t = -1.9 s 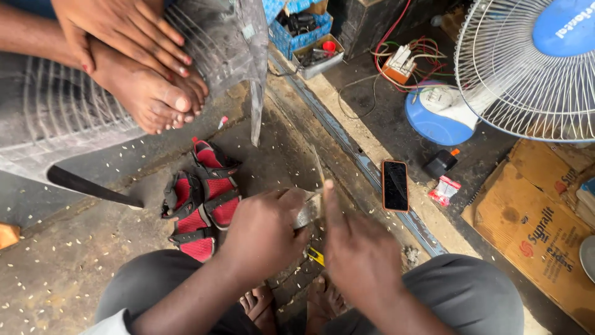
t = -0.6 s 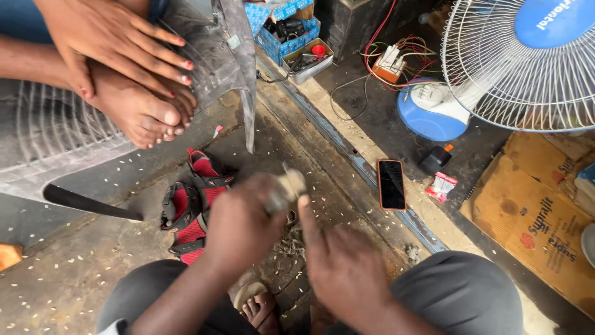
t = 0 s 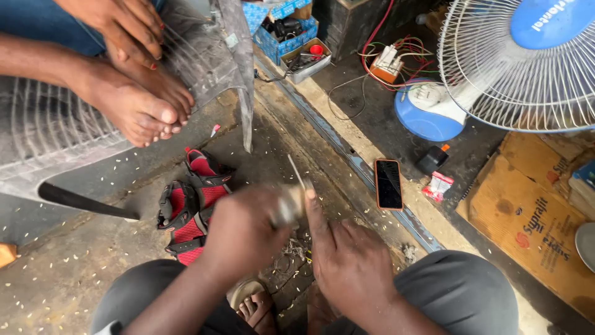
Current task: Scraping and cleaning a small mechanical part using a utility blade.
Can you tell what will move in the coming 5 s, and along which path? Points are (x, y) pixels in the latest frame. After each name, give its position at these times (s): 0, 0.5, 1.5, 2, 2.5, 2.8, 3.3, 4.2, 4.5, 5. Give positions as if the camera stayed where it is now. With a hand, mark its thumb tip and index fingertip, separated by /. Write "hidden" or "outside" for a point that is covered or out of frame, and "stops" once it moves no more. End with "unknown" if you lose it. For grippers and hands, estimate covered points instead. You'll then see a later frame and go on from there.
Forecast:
curved grey brake shoe: (289, 206) (280, 187) (286, 194) (309, 221) (286, 197) (291, 203) (301, 208) (294, 203) (295, 202) (309, 218)
orange hacksaw blade: (303, 184) (304, 192) (304, 183) (325, 187) (308, 205) (310, 201) (319, 193) (314, 200) (315, 200) (325, 189)
left hand: (287, 230)/(293, 202) (278, 210)/(268, 193) (288, 220)/(285, 203) (300, 232)/(300, 206) (294, 218)/(287, 199) (295, 217)/(288, 194) (305, 236)/(302, 208) (304, 225)/(306, 208) (300, 227)/(302, 205) (306, 235)/(303, 210)
right hand: (320, 240)/(315, 193) (317, 241)/(313, 194) (318, 236)/(315, 192) (326, 220)/(328, 178) (319, 233)/(320, 190) (322, 228)/(323, 187) (325, 225)/(325, 187) (327, 228)/(325, 189) (328, 228)/(325, 192) (329, 224)/(329, 186)

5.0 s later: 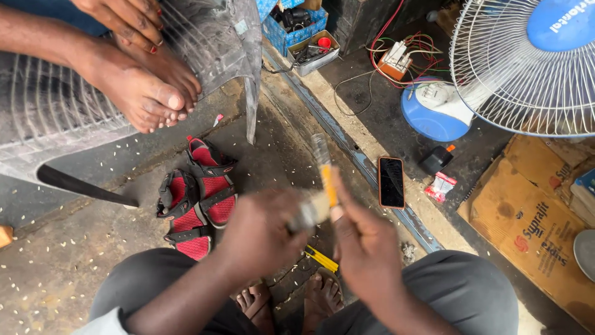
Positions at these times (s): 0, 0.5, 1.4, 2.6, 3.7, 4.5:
curved grey brake shoe: (311, 211) (309, 206) (309, 164) (333, 213) (340, 212) (341, 214)
orange hacksaw blade: (328, 183) (357, 187) (352, 179) (355, 218) (362, 217) (362, 217)
left hand: (307, 228)/(305, 204) (301, 228)/(308, 199) (311, 175)/(308, 176) (339, 236)/(320, 212) (339, 238)/(330, 206) (338, 242)/(331, 211)
right hand: (330, 218)/(332, 181) (361, 183)/(350, 161) (345, 170)/(358, 173) (358, 219)/(350, 183) (364, 218)/(356, 183) (365, 215)/(358, 183)

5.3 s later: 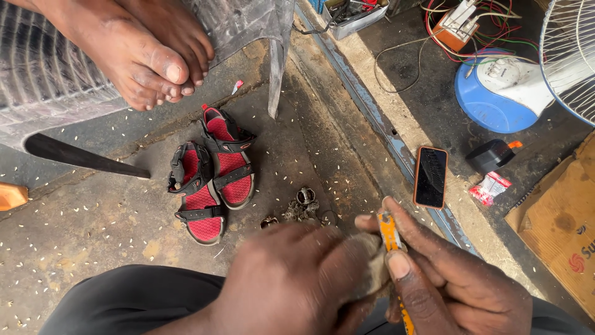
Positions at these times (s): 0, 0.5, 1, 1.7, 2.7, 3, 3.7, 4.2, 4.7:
curved grey brake shoe: (371, 267) (371, 272) (363, 255) (354, 248) (355, 250) (351, 246) (361, 257) (348, 243) (357, 243)
left hand: (360, 301)/(359, 249) (365, 307)/(357, 256) (360, 290)/(341, 254) (358, 281)/(354, 230) (362, 280)/(357, 234) (354, 279)/(347, 232) (362, 280)/(354, 233) (353, 276)/(344, 236) (350, 274)/(357, 223)
right hand: (402, 263)/(394, 214) (404, 257)/(399, 209) (406, 260)/(405, 200) (398, 260)/(398, 210) (402, 263)/(398, 212) (401, 265)/(397, 213) (399, 266)/(395, 213) (398, 263)/(396, 212) (402, 256)/(399, 206)

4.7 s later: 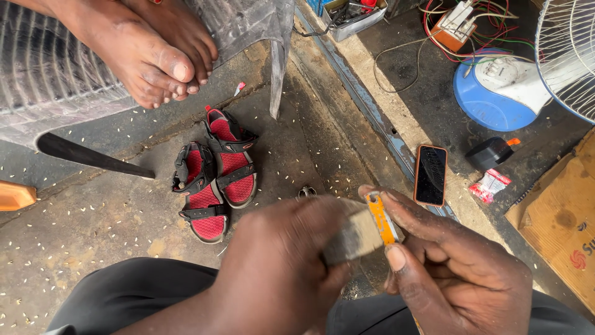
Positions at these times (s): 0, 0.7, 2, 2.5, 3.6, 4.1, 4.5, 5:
curved grey brake shoe: (354, 234) (360, 248) (339, 218) (344, 229) (345, 231) (340, 227) (331, 222) (336, 222)
orange hacksaw blade: (390, 244) (389, 242) (382, 238) (382, 239) (375, 230) (372, 227) (366, 237) (368, 236)
left hand: (348, 264)/(354, 214) (352, 265)/(357, 216) (346, 257)/(352, 237) (349, 255)/(352, 242) (339, 257)/(322, 231) (334, 252)/(329, 220) (331, 252)/(324, 218) (333, 254)/(333, 212)
right hand: (398, 246)/(395, 197) (393, 251)/(396, 199) (391, 249)/(391, 199) (385, 252)/(386, 200) (381, 240)/(381, 194) (378, 240)/(378, 191) (375, 252)/(364, 208) (379, 247)/(371, 202)

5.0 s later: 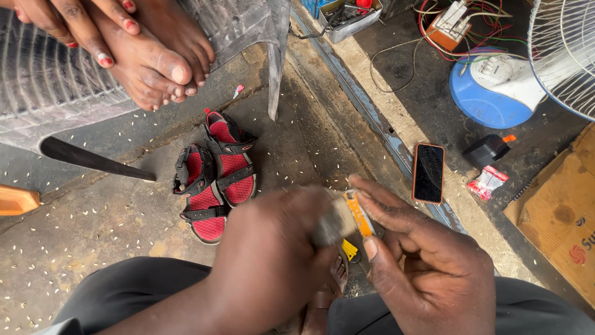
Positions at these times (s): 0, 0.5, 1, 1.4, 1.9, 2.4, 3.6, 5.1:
curved grey brake shoe: (334, 221) (338, 230) (342, 233) (333, 222) (338, 223) (336, 221) (336, 217) (353, 236)
orange hacksaw blade: (366, 234) (367, 234) (371, 233) (370, 232) (371, 233) (368, 233) (370, 230) (381, 228)
left hand: (332, 253)/(331, 211) (333, 251)/(332, 204) (335, 255)/(329, 215) (333, 256)/(340, 238) (341, 251)/(339, 216) (334, 233)/(334, 214) (346, 236)/(351, 221) (336, 253)/(336, 221)
right hand: (377, 246)/(369, 201) (373, 248)/(367, 203) (374, 244)/(370, 197) (373, 245)/(372, 190) (378, 246)/(371, 197) (372, 246)/(369, 200) (374, 240)/(372, 194) (388, 236)/(384, 200)

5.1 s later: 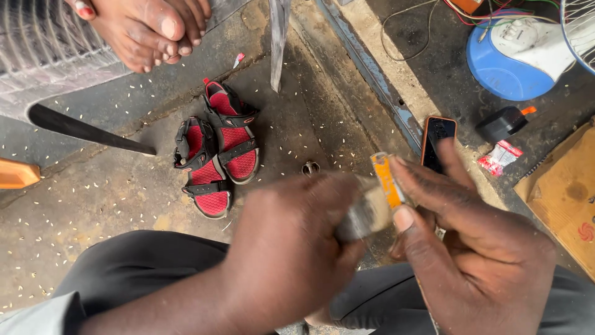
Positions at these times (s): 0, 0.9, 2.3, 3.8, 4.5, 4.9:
curved grey brake shoe: (363, 213) (352, 202) (359, 214) hidden hidden (334, 190)
orange hacksaw blade: (395, 205) (382, 216) (381, 208) (362, 203) (354, 197) (356, 204)
left hand: (345, 231)/(345, 197) (347, 233)/(344, 204) (348, 237)/(335, 202) (328, 216)/(321, 209) (329, 217)/(317, 206) (330, 214)/(313, 190)
right hand: (402, 214)/(400, 174) (385, 221)/(389, 182) (379, 222)/(385, 182) (368, 215)/(366, 177) (358, 212)/(356, 173) (363, 220)/(363, 173)

